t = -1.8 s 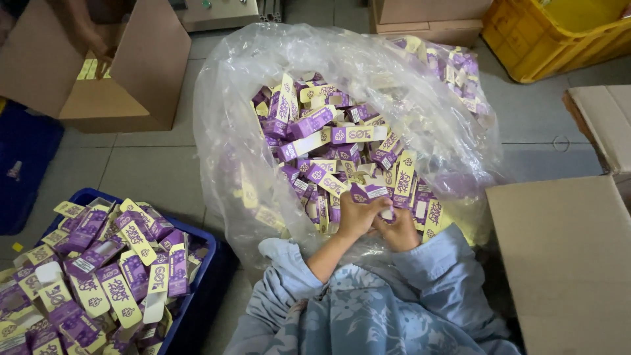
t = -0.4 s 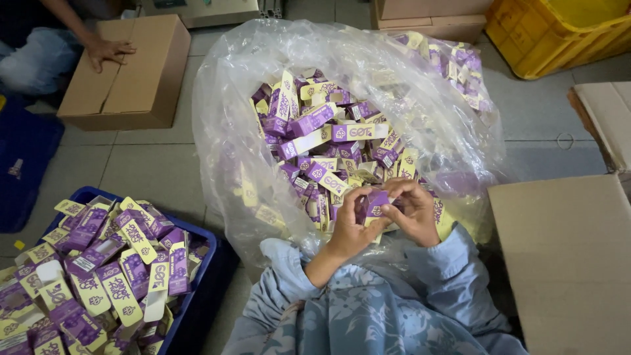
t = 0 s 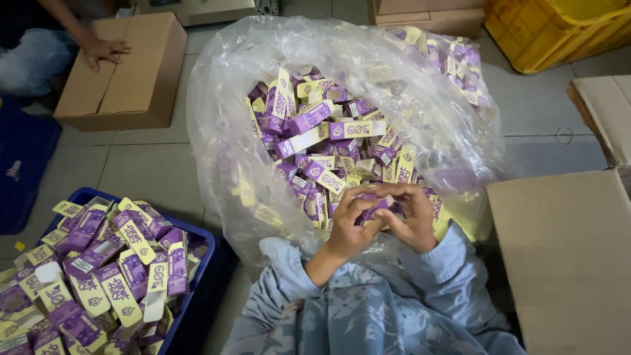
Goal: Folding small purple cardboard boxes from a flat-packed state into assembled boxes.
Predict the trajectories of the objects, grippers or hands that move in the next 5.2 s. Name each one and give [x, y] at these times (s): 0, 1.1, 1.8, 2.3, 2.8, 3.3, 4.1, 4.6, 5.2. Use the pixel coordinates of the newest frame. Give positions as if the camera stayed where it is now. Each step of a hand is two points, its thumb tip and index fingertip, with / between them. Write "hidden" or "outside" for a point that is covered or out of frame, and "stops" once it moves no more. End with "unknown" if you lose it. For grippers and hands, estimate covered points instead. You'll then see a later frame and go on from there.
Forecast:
small purple and yellow box: [375, 207] [368, 206] [365, 199] [372, 201] [369, 199] [369, 202] [354, 188] [309, 94] [309, 94]
small purple and yellow box: hidden hidden hidden hidden hidden hidden hidden [433, 189] [414, 196]
left hand: [388, 211]/[379, 204] [381, 219]/[375, 214] [377, 207]/[360, 183] [374, 209]/[373, 187] [373, 205]/[374, 188] [378, 207]/[378, 195] [364, 186]/[355, 166] [353, 157]/[323, 118] [397, 208]/[390, 178]
right hand: [374, 210]/[390, 194] [378, 219]/[385, 208] [371, 207]/[375, 197] [369, 211]/[377, 197] [380, 205]/[376, 204] [377, 203]/[386, 197] [375, 201]/[381, 169] [423, 195]/[450, 182] [413, 196]/[418, 180]

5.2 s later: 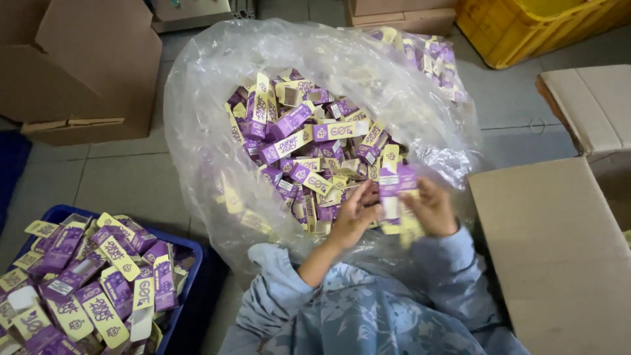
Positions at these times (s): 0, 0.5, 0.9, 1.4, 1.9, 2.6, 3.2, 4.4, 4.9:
small purple and yellow box: [398, 195] [350, 195] [365, 199] [371, 201] [366, 203] [374, 207] [374, 218] [362, 209] [361, 209]
left hand: [381, 208]/[373, 178] [378, 219]/[369, 196] [384, 222]/[369, 199] [371, 213]/[368, 220] [373, 214]/[372, 199] [382, 234]/[361, 196] [385, 236]/[378, 199] [363, 210]/[360, 190] [360, 204]/[366, 198]
right hand: [397, 195]/[401, 179] [372, 219]/[366, 179] [352, 226]/[361, 183] [358, 212]/[363, 198] [354, 214]/[358, 186] [368, 217]/[383, 195] [380, 214]/[382, 199] [366, 216]/[367, 199] [371, 217]/[371, 210]

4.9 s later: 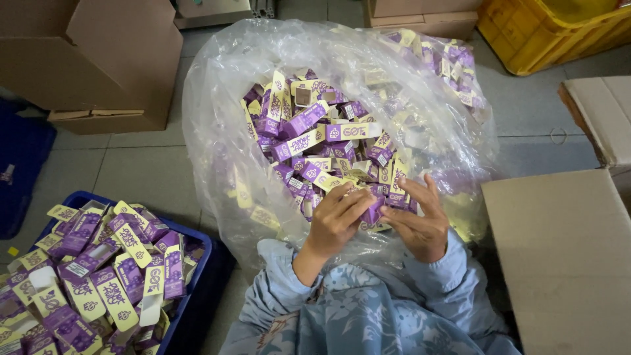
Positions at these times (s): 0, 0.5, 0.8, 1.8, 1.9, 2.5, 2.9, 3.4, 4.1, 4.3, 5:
small purple and yellow box: [371, 208] [371, 209] [375, 211] [363, 204] [363, 205] [394, 204] [402, 194] [384, 194] [248, 119] stops
small purple and yellow box: hidden hidden hidden hidden hidden hidden hidden hidden [432, 203] [438, 199] [355, 200]
left hand: [370, 203]/[377, 198] [373, 206]/[384, 206] [372, 210]/[380, 206] [351, 179]/[364, 189] [355, 180]/[369, 192] [358, 186]/[366, 184] [371, 203]/[369, 189] [373, 210]/[364, 185] [350, 193]/[336, 169] [364, 202]/[357, 181] [378, 218]/[372, 198]
right hand: [380, 217]/[381, 209] [381, 219]/[385, 216] [378, 217]/[396, 219] [368, 221]/[370, 195] [366, 216]/[369, 196] [372, 213]/[373, 194] [412, 192]/[382, 176] [395, 207]/[363, 188] [431, 208]/[450, 201] [448, 201]/[452, 200] [353, 240]/[365, 190]

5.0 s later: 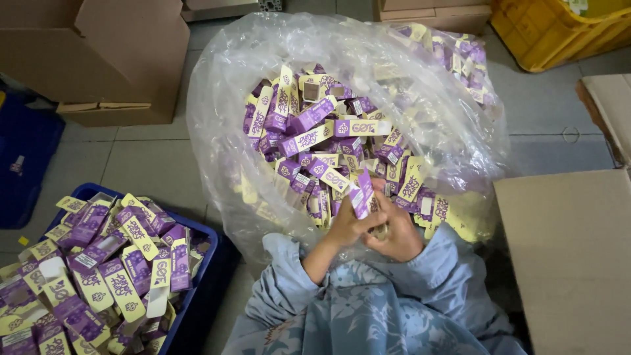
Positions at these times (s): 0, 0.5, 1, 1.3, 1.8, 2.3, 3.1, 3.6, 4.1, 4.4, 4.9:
small purple and yellow box: [364, 196] [363, 189] [361, 201] [374, 203] [374, 214] [374, 214] [371, 209] [376, 209] [375, 206] [367, 190] [294, 177]
left hand: [386, 215]/[381, 195] [382, 200]/[374, 204] [378, 216]/[371, 204] [385, 217]/[363, 183] [386, 225]/[370, 198] [390, 232]/[376, 212] [382, 216]/[369, 190] [380, 216]/[379, 200] [379, 215]/[376, 191] [366, 197]/[357, 173] [343, 185]/[312, 157]
right hand: [361, 237]/[374, 186] [367, 219]/[369, 219] [375, 215]/[386, 187] [376, 208]/[391, 184] [377, 218]/[388, 202] [381, 219]/[390, 207] [372, 218]/[376, 200] [383, 217]/[381, 211] [382, 221]/[379, 206] [378, 206]/[381, 178] [420, 210]/[452, 191]

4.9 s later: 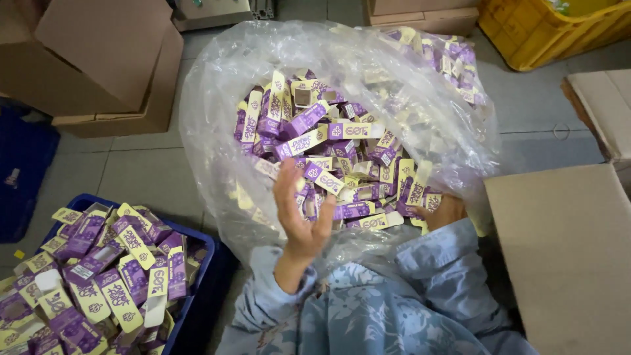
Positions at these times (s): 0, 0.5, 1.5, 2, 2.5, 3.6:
small purple and yellow box: [426, 202] [428, 193] [354, 192] [367, 204] [381, 213] [371, 220]
left hand: [331, 191]/[298, 165] [379, 222]/[373, 199] [371, 198]/[355, 186] [379, 217]/[365, 194] [386, 234]/[372, 205] [371, 231]/[367, 211]
right hand: [412, 212]/[443, 192] [425, 204]/[430, 199] [368, 209]/[371, 187] [377, 210]/[380, 188] [388, 218]/[398, 208] [385, 228]/[384, 220]

